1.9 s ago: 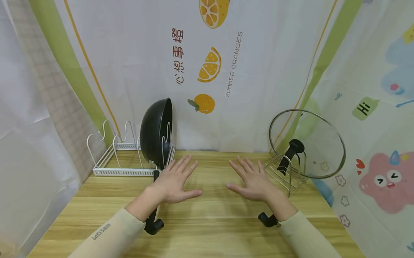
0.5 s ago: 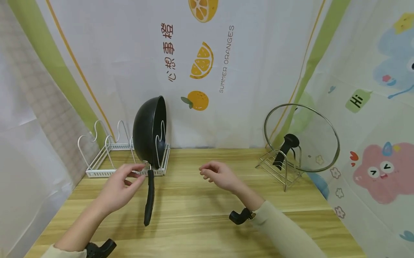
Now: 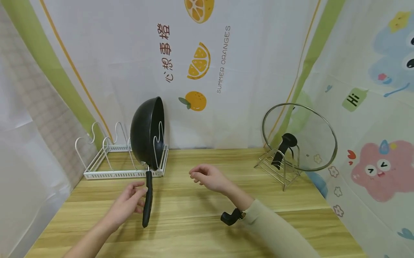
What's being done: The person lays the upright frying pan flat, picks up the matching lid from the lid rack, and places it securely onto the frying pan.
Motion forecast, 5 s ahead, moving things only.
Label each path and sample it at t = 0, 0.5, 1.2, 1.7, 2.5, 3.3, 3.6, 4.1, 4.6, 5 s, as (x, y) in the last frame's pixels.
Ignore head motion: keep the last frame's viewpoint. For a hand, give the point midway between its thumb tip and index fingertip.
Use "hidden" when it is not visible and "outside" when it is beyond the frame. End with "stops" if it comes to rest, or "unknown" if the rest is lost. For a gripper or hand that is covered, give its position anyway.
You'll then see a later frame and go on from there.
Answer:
black frying pan: (148, 133) (148, 133) (148, 133) (148, 133) (148, 132) (148, 132) (148, 132) (148, 129) (147, 124) (143, 116)
left hand: (142, 186) (157, 199) (156, 201) (156, 203) (154, 202) (152, 205) (152, 205) (152, 205) (152, 202) (152, 199)
right hand: (187, 175) (172, 173) (141, 179) (139, 177) (137, 174) (140, 176) (140, 176) (140, 175) (140, 172) (137, 169)

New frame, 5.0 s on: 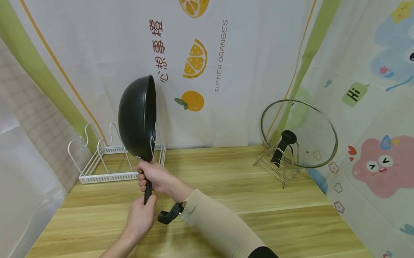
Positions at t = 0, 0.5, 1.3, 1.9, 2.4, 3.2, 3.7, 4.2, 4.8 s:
black frying pan: (138, 118) (133, 106) (137, 92) (147, 92) (156, 96) (172, 101) (182, 105) (189, 107) (196, 113)
left hand: (150, 203) (150, 198) (158, 192) (164, 193) (167, 196) (170, 198) (169, 201) (169, 201) (165, 202)
right hand: (134, 172) (133, 168) (139, 161) (146, 161) (150, 160) (157, 159) (161, 161) (165, 160) (167, 159)

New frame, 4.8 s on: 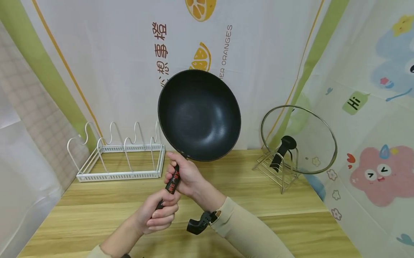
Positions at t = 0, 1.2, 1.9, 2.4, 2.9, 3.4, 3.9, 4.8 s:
black frying pan: (199, 115) (216, 126) (217, 133) (217, 137) (216, 141) (215, 143) (212, 146) (209, 151)
left hand: (165, 203) (156, 201) (157, 197) (155, 196) (152, 194) (151, 194) (152, 194) (151, 197)
right hand: (168, 160) (169, 161) (170, 161) (169, 161) (168, 161) (168, 162) (167, 165) (165, 169)

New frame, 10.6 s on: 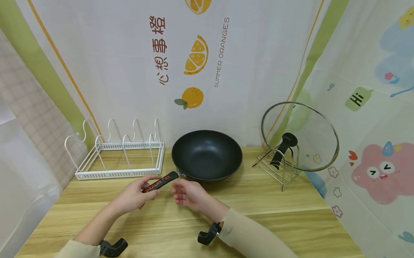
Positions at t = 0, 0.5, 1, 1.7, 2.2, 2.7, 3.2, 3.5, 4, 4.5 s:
left hand: (158, 186) (154, 182) (150, 178) (148, 175) stops
right hand: (169, 185) (172, 194) (182, 196) (192, 196) (195, 194) (201, 192) (214, 185) (234, 169) (269, 151) (283, 151)

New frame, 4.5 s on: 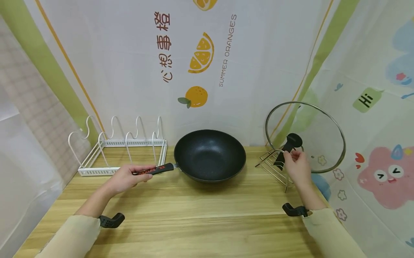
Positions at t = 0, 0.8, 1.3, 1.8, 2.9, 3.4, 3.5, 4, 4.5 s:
right hand: (288, 152) (276, 144) (277, 145) (277, 146) (281, 144) stops

